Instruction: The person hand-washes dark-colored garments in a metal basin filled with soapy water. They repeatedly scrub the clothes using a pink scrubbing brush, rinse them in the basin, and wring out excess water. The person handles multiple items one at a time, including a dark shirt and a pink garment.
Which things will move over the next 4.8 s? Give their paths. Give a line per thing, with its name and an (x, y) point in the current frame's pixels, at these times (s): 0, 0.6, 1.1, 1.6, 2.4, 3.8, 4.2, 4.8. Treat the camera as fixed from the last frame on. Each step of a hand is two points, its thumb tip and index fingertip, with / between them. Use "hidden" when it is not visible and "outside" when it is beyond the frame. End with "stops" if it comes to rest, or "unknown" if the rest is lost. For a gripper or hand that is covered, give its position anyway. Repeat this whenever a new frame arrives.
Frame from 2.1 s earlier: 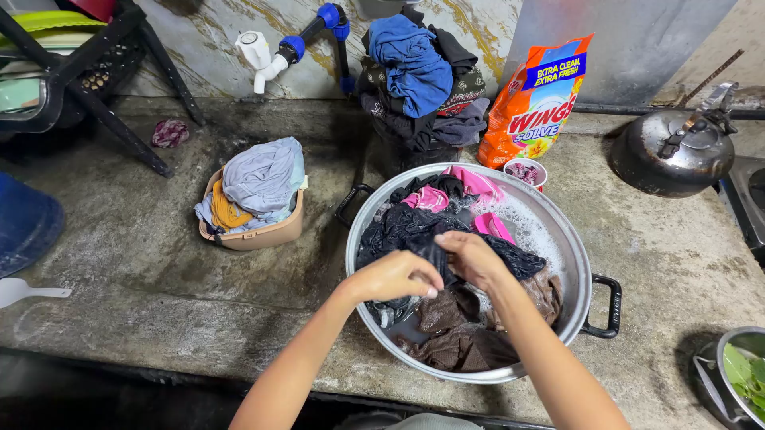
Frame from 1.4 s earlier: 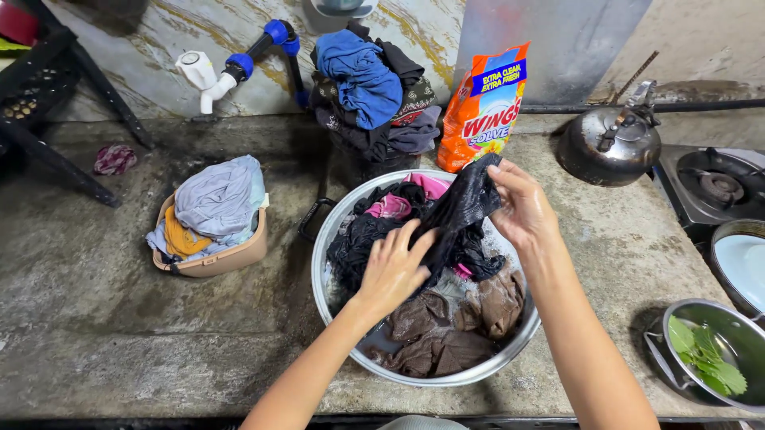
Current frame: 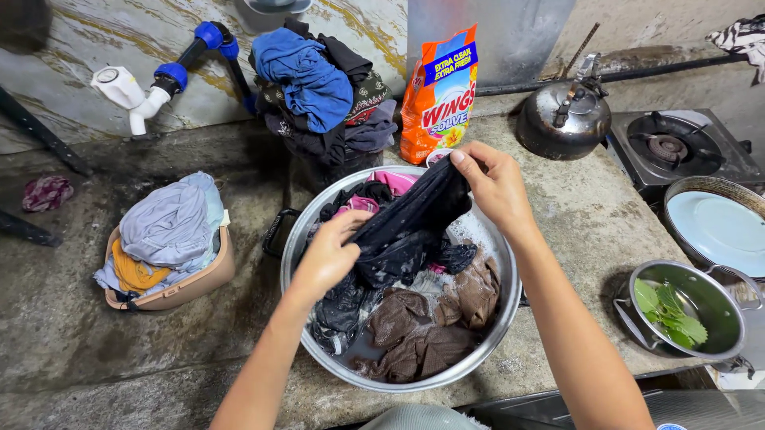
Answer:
black wet garment: (409, 225) (423, 147) (410, 234) (397, 259) (425, 198) (381, 262) (359, 215) (348, 195)
pink scrubbing brush: (436, 268) (436, 268) hidden hidden hidden (443, 243) (474, 249) (460, 311)
left hand: (358, 251)/(379, 219) (328, 115)/(342, 114) (354, 200)/(366, 190) (387, 241)/(388, 217) (415, 258)/(394, 225) (372, 253)/(374, 254) (337, 125)/(356, 132) (244, 103)/(313, 97)
right hand: (454, 156)/(451, 166) (547, 21)/(522, 45) (436, 183)/(430, 176) (403, 247)/(404, 242) (434, 101)/(422, 89) (431, 265)/(435, 212) (462, 252)/(471, 211) (464, 184)/(449, 164)

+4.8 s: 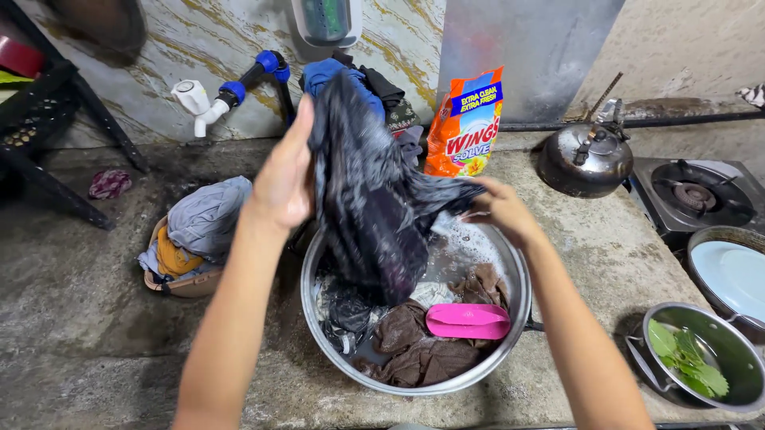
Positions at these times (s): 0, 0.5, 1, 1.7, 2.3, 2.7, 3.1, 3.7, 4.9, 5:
black wet garment: (373, 197) (399, 258) (391, 254) (377, 264) (377, 290) (379, 275) (368, 271) (425, 221) (428, 255) (422, 254)
pink scrubbing brush: (467, 320) (465, 319) (509, 228) (425, 226) (359, 245) (406, 232) (422, 232) (507, 189) (351, 240) (357, 248)
left hand: (302, 109)/(354, 110) (379, 254)/(394, 259) (369, 221)/(375, 220) (327, 243)/(344, 245) (321, 250)/(335, 253) (328, 251)/(341, 253) (332, 249)/(345, 248) (386, 171)/(410, 164) (341, 237)/(358, 240) (337, 238)/(353, 239)
right hand: (479, 201)/(466, 182) (451, 328)/(450, 290) (497, 237)/(499, 220) (417, 238)/(434, 221) (357, 256)/(367, 233) (400, 242)/(415, 224) (416, 245)/(431, 229) (494, 192)/(509, 174) (344, 252)/(360, 231) (355, 254)/(366, 236)

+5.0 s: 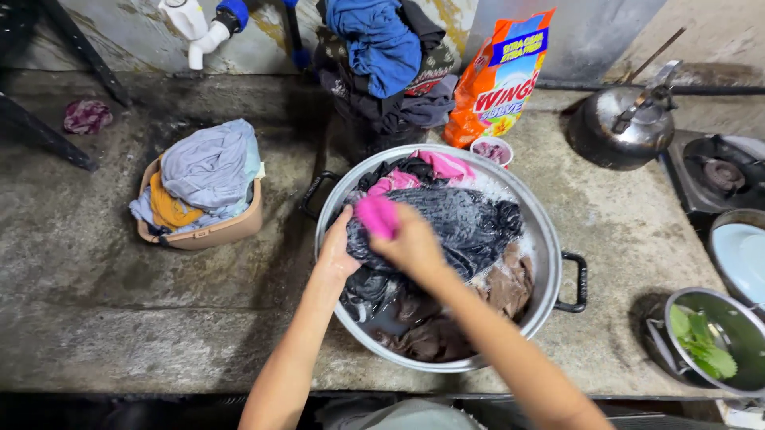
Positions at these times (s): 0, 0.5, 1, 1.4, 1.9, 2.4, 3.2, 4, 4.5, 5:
black wet garment: (448, 229) (446, 234) (453, 232) (429, 250) (413, 244) (410, 246) (409, 239) (438, 239) (435, 188) (444, 215)
pink scrubbing brush: (379, 219) (370, 225) (369, 220) (406, 197) (412, 193) (425, 195) (429, 207) (505, 235) (553, 172) (472, 266)
left hand: (356, 205)/(372, 206) (362, 204)/(376, 206) (361, 214)/(377, 218) (364, 218)/(378, 220) (363, 215)/(377, 217) (358, 212)/(372, 215) (358, 217)/(371, 218) (380, 212)/(409, 212) (277, 126)/(374, 108) (379, 159)/(432, 173)
right hand: (379, 227)/(391, 207) (373, 244)/(384, 213) (381, 238)/(394, 211) (404, 214)/(415, 186) (406, 212)/(425, 188) (422, 214)/(439, 195) (426, 226)/(438, 204) (498, 235)/(512, 227) (545, 170)/(551, 160) (465, 273)/(454, 244)

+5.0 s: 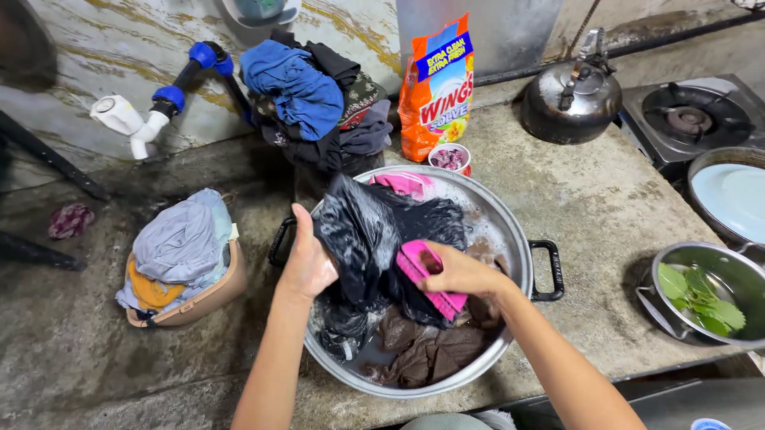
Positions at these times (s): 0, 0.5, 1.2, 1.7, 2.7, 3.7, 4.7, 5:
black wet garment: (380, 239) (396, 256) (380, 252) (377, 266) (373, 266) (388, 266) (418, 265) (425, 254)
pink scrubbing brush: (430, 278) (457, 217) (443, 208) (376, 231) (389, 228) (371, 260) (401, 247) (396, 260)
left hand: (298, 204)/(360, 201) (340, 245)/(363, 247) (333, 257)/(343, 256) (322, 259)/(344, 256) (310, 265)/(329, 260) (315, 273)/(332, 270) (349, 258)/(375, 248) (344, 260)/(377, 246)
right hand: (422, 288)/(411, 260) (446, 219)/(465, 196) (436, 225)/(449, 200) (382, 250)/(384, 215) (397, 249)/(396, 216) (381, 278)/(377, 239) (398, 258)/(400, 235) (388, 259)/(393, 251)

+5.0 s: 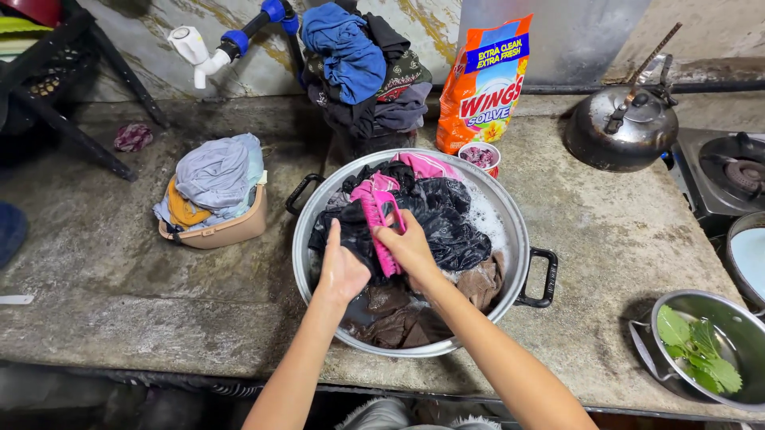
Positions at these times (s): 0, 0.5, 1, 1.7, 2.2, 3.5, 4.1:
black wet garment: (412, 233) (371, 198) (365, 155) (406, 244) (403, 243) (407, 248) (391, 243)
pink scrubbing brush: (382, 232) (474, 218) (496, 166) (318, 221) (322, 225) (428, 270) (425, 276)
left hand: (337, 221)/(371, 216) (278, 111)/(347, 108) (253, 29)/(349, 39) (331, 215)/(347, 215) (324, 218)/(336, 222) (445, 175)/(441, 177) (359, 179)/(373, 183)
right hand: (374, 228)/(383, 224) (479, 218)/(458, 200) (487, 166)/(503, 155) (328, 241)/(346, 204) (340, 244)/(348, 207) (428, 296)/(440, 259) (425, 302)/(439, 262)

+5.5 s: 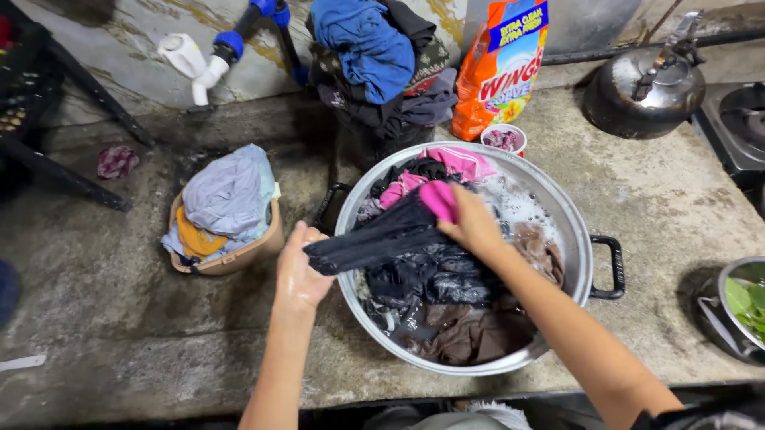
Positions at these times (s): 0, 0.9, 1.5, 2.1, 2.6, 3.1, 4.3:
black wet garment: (404, 245) (446, 260) (440, 245) (448, 229) (434, 248) (436, 247) (457, 243)
pink scrubbing brush: (440, 202) (483, 219) (502, 207) (569, 195) (482, 209) (493, 206) (358, 222)
left hand: (302, 226)/(306, 245) (439, 230)/(433, 219) (428, 132)/(437, 145) (386, 169)/(366, 165) (387, 221)/(367, 197) (379, 216)/(371, 219) (339, 226)/(355, 221)
right hand: (438, 221)/(448, 186) (475, 218)/(489, 205) (498, 196)/(499, 189) (571, 185)/(567, 170) (480, 213)/(491, 197) (490, 226)/(510, 204) (366, 247)/(377, 219)

